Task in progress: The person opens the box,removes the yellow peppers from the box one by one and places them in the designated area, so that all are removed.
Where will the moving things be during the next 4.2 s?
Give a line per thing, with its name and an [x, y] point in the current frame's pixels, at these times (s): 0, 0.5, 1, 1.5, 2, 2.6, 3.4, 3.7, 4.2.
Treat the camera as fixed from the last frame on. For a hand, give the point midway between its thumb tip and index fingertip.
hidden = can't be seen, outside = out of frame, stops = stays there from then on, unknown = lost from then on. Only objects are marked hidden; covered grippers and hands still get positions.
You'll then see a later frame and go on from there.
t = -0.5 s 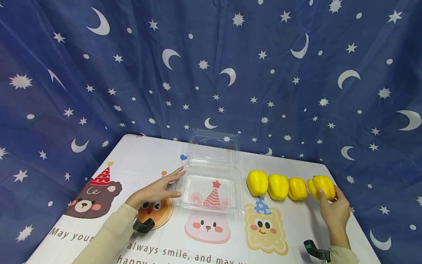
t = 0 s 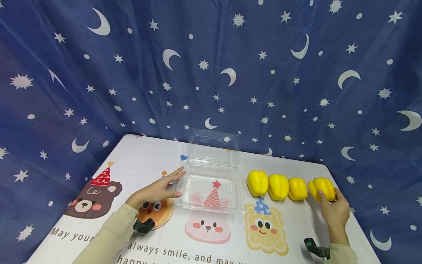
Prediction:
right hand: [328, 189] [327, 189] [324, 189] [322, 188] [321, 189] [321, 189] [323, 188] [323, 187] [321, 183]

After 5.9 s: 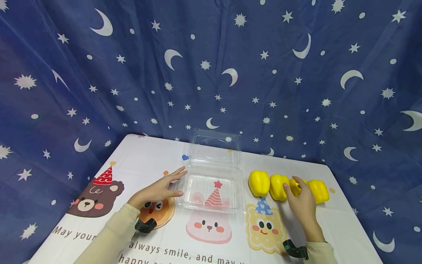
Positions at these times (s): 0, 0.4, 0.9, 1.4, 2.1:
right hand: [289, 180] [284, 181] [277, 182] [272, 181] [264, 183]

